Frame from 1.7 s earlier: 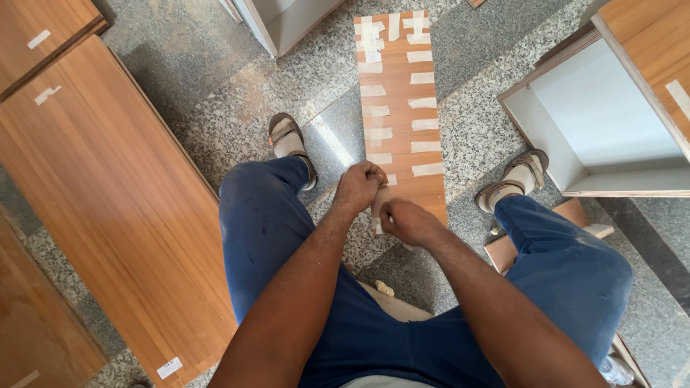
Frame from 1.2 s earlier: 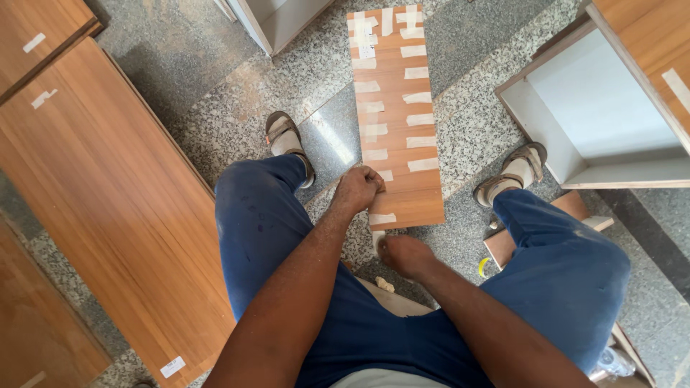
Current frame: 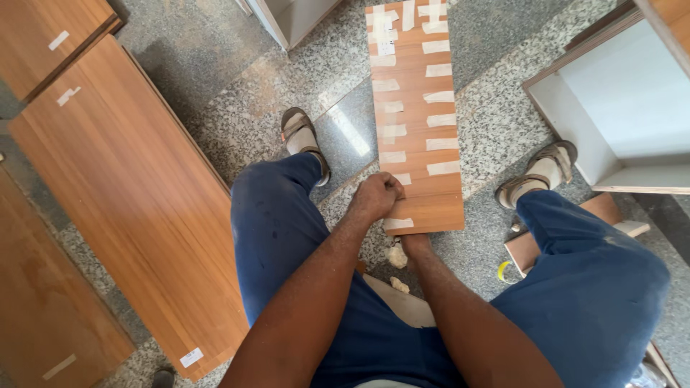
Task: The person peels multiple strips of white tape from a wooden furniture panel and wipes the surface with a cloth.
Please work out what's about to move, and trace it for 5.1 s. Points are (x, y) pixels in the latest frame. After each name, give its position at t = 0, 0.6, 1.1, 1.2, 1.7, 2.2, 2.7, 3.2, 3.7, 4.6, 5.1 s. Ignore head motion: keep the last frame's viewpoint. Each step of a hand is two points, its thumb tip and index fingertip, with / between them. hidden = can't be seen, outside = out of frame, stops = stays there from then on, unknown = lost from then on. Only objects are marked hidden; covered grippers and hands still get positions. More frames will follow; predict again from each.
crumpled wad of white tape: (398, 255) (430, 278) hidden hidden hidden (389, 260) (384, 260) (380, 260) (376, 260) (401, 269) (474, 260)
strip of white tape: (399, 223) (399, 223) (399, 223) (399, 223) (389, 224) (381, 224) (374, 224) hidden hidden hidden hidden
left hand: (397, 190)/(397, 191) (403, 205)/(401, 207) (402, 179)/(404, 182) (403, 178)/(400, 177) (404, 175)/(403, 175) (398, 174)/(397, 173) (398, 172)/(394, 172) (400, 172)/(398, 169) (397, 172)/(395, 170) (383, 169)/(380, 170) (386, 187)/(381, 188)
right hand: (400, 224)/(397, 225) (414, 251)/(411, 260) (414, 222)/(417, 214) (413, 225)/(415, 214) (404, 229)/(411, 224) (386, 226)/(385, 228) (357, 237)/(364, 231) (355, 261)/(361, 251) (375, 228)/(376, 225) (405, 245)/(409, 239) (467, 223)/(464, 230)

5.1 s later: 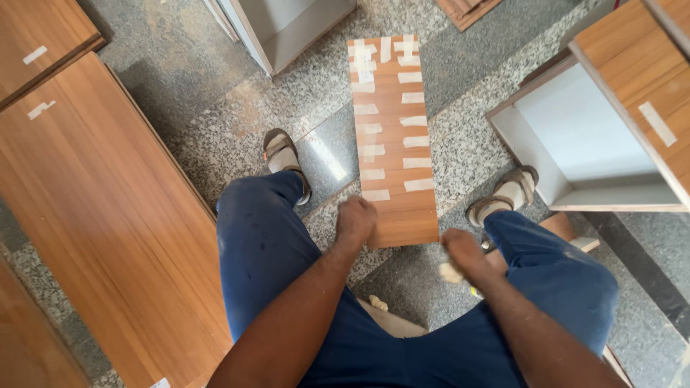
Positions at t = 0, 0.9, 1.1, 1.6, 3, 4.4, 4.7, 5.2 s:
narrow wooden drawer panel with tape strips: (392, 140) (424, 156) (430, 142) (425, 148) (430, 134) (424, 128) (422, 138) (416, 139)
crumpled wad of white tape: (451, 272) (479, 271) (471, 266) (482, 266) (463, 197) (457, 237) (457, 242) (453, 257)
left hand: (368, 203)/(363, 204) (346, 135)/(342, 138) (361, 79)/(356, 80) (357, 76)/(350, 77) (420, 231)/(426, 231) (383, 156)/(390, 157) (384, 162)/(387, 166) (386, 212)/(385, 218)
right hand: (443, 236)/(441, 243) (479, 234)/(473, 241) (473, 231)/(471, 240) (473, 234)/(479, 240) (446, 166)/(458, 138) (431, 202)/(448, 176) (432, 208)/(444, 192) (433, 223)/(435, 216)

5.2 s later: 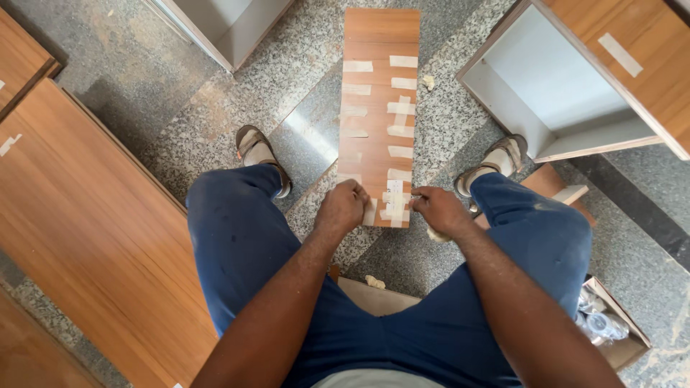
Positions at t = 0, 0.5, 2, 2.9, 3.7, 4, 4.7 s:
strip of white tape: (370, 212) (370, 212) (377, 237) hidden hidden hidden hidden
left hand: (363, 197)/(362, 203) (372, 196)/(369, 200) (372, 190)/(369, 190) (384, 199)/(376, 199) (381, 188)/(380, 193) (375, 186)/(374, 187) (378, 185)/(372, 183)
right hand: (412, 202)/(415, 195) (397, 221)/(402, 213) (380, 249)/(386, 250) (378, 258)/(388, 258) (391, 210)/(397, 203) (400, 209)/(399, 205) (400, 217)/(399, 210)

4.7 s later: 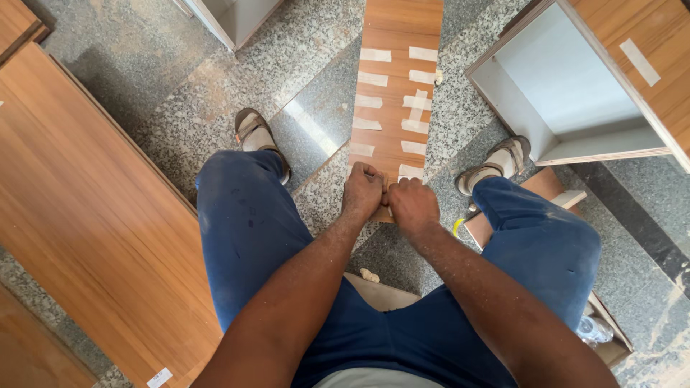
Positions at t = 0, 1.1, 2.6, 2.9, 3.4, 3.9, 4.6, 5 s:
crumpled wad of white tape: hidden (424, 215) (444, 191) (447, 218) (428, 240) hidden hidden hidden
left hand: (380, 175)/(373, 173) (376, 179)/(371, 167) (397, 196)/(387, 197) (398, 192)/(388, 195) (401, 189)/(391, 190) (390, 181)/(390, 184) stops
right hand: (400, 209)/(399, 202) (421, 184)/(431, 179) (459, 172)/(456, 164) (457, 188)/(448, 181) (411, 214)/(418, 211) (411, 201)/(414, 193) (410, 247)/(415, 248) (404, 244)/(404, 238)

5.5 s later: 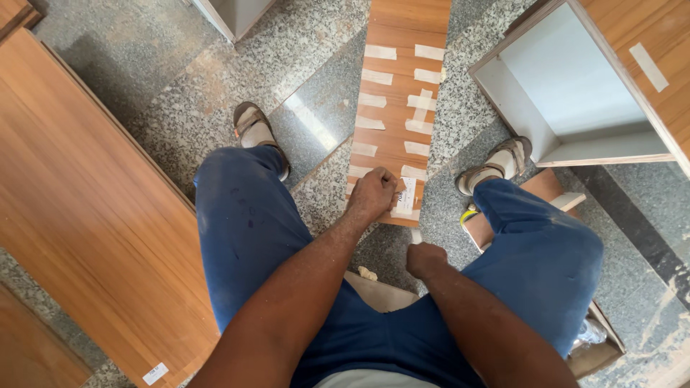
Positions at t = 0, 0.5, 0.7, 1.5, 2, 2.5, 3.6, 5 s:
crumpled wad of white tape: (422, 287) (413, 274) (419, 267) (443, 243) (456, 229) (436, 239) (439, 235) (417, 239)
small brown scraper chip: (400, 185) (398, 181) (395, 181) stops
left hand: (395, 181)/(394, 186) (392, 175)/(391, 180) (390, 172)/(388, 177) (383, 171)/(382, 174) (383, 174)/(382, 179) (383, 176)/(381, 180) (385, 177)/(384, 182) (388, 176)/(384, 179)
right hand: (411, 261)/(414, 257) (400, 238)/(405, 244) (400, 208)/(425, 220) (413, 213)/(412, 209) (465, 242)/(458, 241) (428, 208)/(432, 188) (434, 202)/(421, 197) (414, 204)/(402, 207)

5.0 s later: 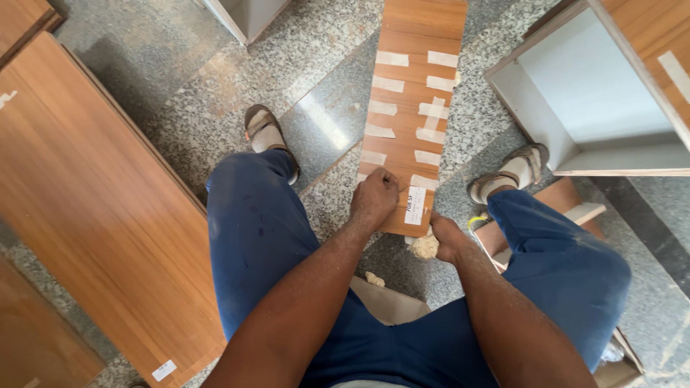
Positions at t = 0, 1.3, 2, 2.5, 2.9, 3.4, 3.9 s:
crumpled wad of white tape: (424, 246) (433, 246) (446, 252) (446, 252) (443, 249) (443, 241) (460, 227)
right hand: (422, 210)/(409, 212) (422, 216)/(412, 212) (428, 225)/(420, 215) (425, 226)/(418, 216) (425, 230)/(420, 209) (431, 218)/(426, 204) (462, 196)/(463, 203)

